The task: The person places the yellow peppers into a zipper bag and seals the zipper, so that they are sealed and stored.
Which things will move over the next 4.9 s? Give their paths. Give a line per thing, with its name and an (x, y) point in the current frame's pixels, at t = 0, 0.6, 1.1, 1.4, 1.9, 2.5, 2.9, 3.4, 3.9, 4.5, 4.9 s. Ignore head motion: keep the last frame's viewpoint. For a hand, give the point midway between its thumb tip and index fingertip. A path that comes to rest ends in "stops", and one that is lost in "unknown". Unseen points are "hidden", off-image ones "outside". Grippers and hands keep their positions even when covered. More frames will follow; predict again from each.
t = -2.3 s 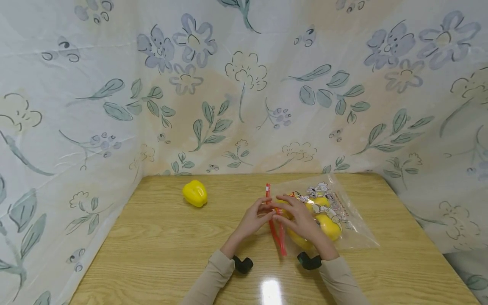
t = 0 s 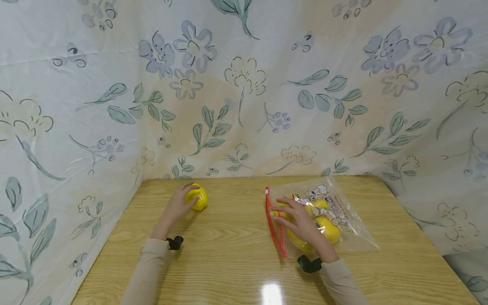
yellow bell pepper: (196, 197) (195, 196) (197, 197) (199, 198) (205, 199) (216, 200) (223, 201) (231, 204) (236, 205) (246, 207) (254, 209)
left hand: (200, 194) (196, 193) (196, 194) (197, 194) (204, 196) (214, 197) (221, 198) (229, 201) (235, 202) (245, 205) (253, 207)

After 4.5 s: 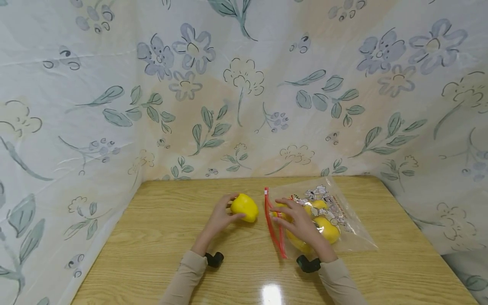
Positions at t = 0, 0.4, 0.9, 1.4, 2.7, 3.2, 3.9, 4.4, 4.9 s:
yellow bell pepper: (245, 208) (253, 209) (262, 213) (266, 215) (272, 216) (274, 216) (276, 215) (278, 214) (280, 213)
left hand: (244, 205) (252, 208) (262, 211) (268, 212) (265, 210) (265, 211) (264, 211) (266, 209) (269, 209)

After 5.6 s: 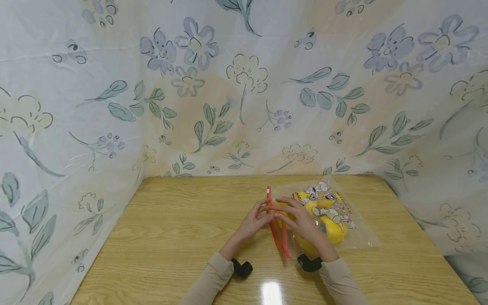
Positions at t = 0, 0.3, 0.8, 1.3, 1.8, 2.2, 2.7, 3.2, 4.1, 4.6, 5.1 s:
left hand: (274, 207) (272, 203) (271, 202) (271, 204) (270, 203) (268, 202) (269, 199) (270, 198) (272, 197) (272, 196) (272, 193)
right hand: (276, 213) (276, 213) (276, 213) (276, 214) (275, 219) (275, 223) (276, 231) (276, 241) (286, 265) (290, 263) (285, 258)

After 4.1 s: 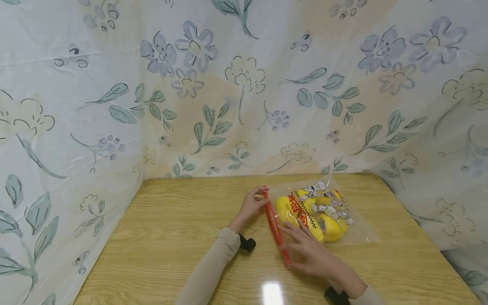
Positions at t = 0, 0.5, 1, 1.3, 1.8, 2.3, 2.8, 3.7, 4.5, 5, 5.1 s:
left hand: (270, 195) (271, 194) (271, 191) (270, 190) (267, 189) stops
right hand: (285, 261) (288, 259) (283, 254) (280, 257) (278, 259) (275, 258) (272, 251) (268, 217) (265, 192) (266, 187) (266, 187)

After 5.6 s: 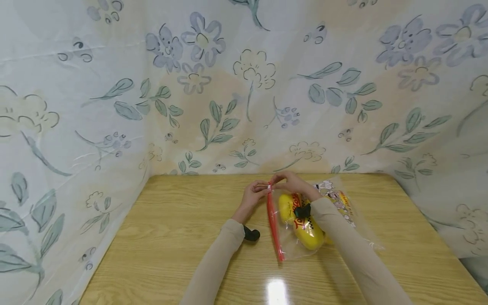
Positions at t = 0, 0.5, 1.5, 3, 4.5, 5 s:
left hand: (271, 187) (273, 186) (274, 190) (274, 193) (277, 202) (278, 204)

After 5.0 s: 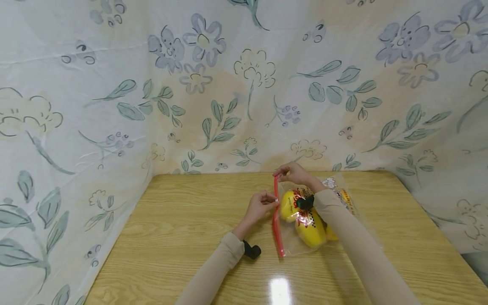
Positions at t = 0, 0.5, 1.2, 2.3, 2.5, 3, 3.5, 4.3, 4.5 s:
left hand: (279, 201) (279, 203) (280, 210) (280, 220) (280, 222) (280, 228) (280, 237) (281, 231) (281, 230)

